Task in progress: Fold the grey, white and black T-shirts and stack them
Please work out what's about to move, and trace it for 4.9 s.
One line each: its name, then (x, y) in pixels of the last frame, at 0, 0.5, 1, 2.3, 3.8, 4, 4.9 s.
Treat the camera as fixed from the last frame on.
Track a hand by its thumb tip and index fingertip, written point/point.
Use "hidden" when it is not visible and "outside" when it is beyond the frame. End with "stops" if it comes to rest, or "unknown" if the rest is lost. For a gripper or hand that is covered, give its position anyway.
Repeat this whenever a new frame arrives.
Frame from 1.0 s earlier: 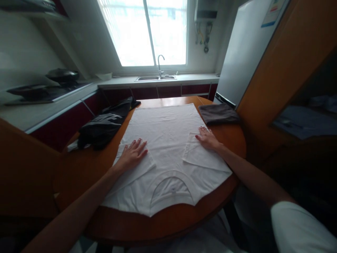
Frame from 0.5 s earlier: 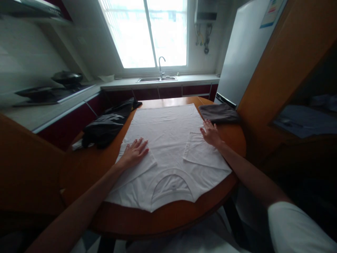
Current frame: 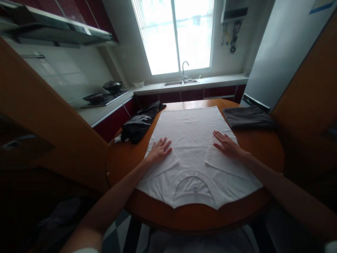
right hand: (213, 145)/(211, 135) (209, 157)/(205, 141) (210, 158)/(205, 141) (230, 151)/(227, 142) (224, 170)/(222, 158) (225, 169)/(222, 159) (237, 198)/(233, 193)

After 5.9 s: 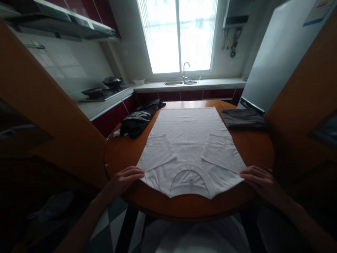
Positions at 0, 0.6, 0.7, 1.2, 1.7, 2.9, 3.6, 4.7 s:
white T-shirt: (189, 146) (189, 151) (189, 150) (188, 138) (189, 133) (188, 131) stops
left hand: (137, 179)/(145, 178) (129, 179)/(136, 179) (131, 171)/(136, 170) (152, 139)/(151, 138) (154, 131)/(152, 131) (183, 133)/(183, 128) (188, 137)/(188, 130) (195, 143)/(196, 134)
right hand: (246, 179)/(240, 178) (253, 177)/(249, 177) (250, 168)/(246, 167) (224, 133)/(225, 134) (221, 126)/(222, 127) (193, 131)/(193, 126) (190, 134)/(192, 128) (210, 143)/(212, 135)

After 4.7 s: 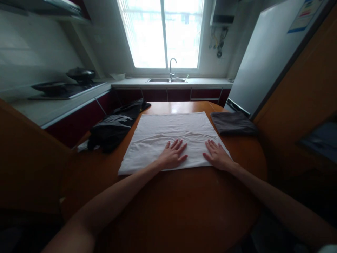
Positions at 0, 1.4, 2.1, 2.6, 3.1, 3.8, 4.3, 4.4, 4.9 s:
left hand: (187, 157)/(187, 144) (161, 150)/(159, 141) (144, 141)/(143, 135) (146, 142)/(145, 136) (175, 168)/(176, 152) (163, 153)/(165, 144) unknown
right hand: (203, 154)/(205, 143) (196, 144)/(197, 137) (200, 140)/(201, 135) (203, 139)/(204, 132) (184, 161)/(183, 148) (197, 144)/(197, 136) (199, 145)/(201, 138) stops

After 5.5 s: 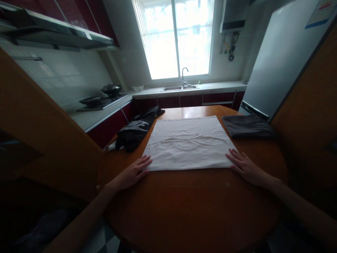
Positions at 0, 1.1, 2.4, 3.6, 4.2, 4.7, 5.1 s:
white T-shirt: (190, 143) (188, 143) (186, 168) (187, 154) stops
left hand: (149, 170)/(153, 159) (139, 168)/(144, 167) (115, 165)/(118, 169) (144, 138)/(144, 141) (147, 138)/(146, 136) (187, 146)/(186, 138) (187, 145)/(185, 138)
right hand: (230, 164)/(225, 154) (241, 163)/(235, 164) (258, 156)/(255, 161) (219, 131)/(219, 131) (218, 132)/(218, 130) (189, 142)/(190, 135) (200, 138)/(202, 132)

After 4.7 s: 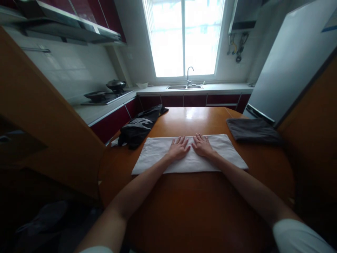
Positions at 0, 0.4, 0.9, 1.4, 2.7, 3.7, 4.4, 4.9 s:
left hand: (190, 146)/(189, 138) (190, 146)/(188, 138) (190, 147)/(191, 139) (192, 151)/(193, 143) (174, 143)/(172, 136) (163, 147)/(164, 142) (147, 149)/(143, 151) (147, 150)/(145, 149)
right hand: (192, 143)/(193, 136) (203, 139)/(206, 133) (195, 145)/(196, 137) (208, 139)/(212, 134) (210, 139)/(213, 135) unknown

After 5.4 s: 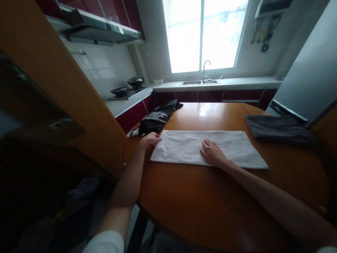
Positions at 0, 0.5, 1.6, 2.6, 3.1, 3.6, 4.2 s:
white T-shirt: (206, 148) (206, 148) (217, 148) (230, 145) stops
left hand: (166, 140)/(162, 139) (163, 141)/(162, 139) (197, 149)/(199, 139) (202, 148)/(206, 145) (208, 162)/(214, 156) (207, 161)/(213, 162) (209, 154)/(212, 155)

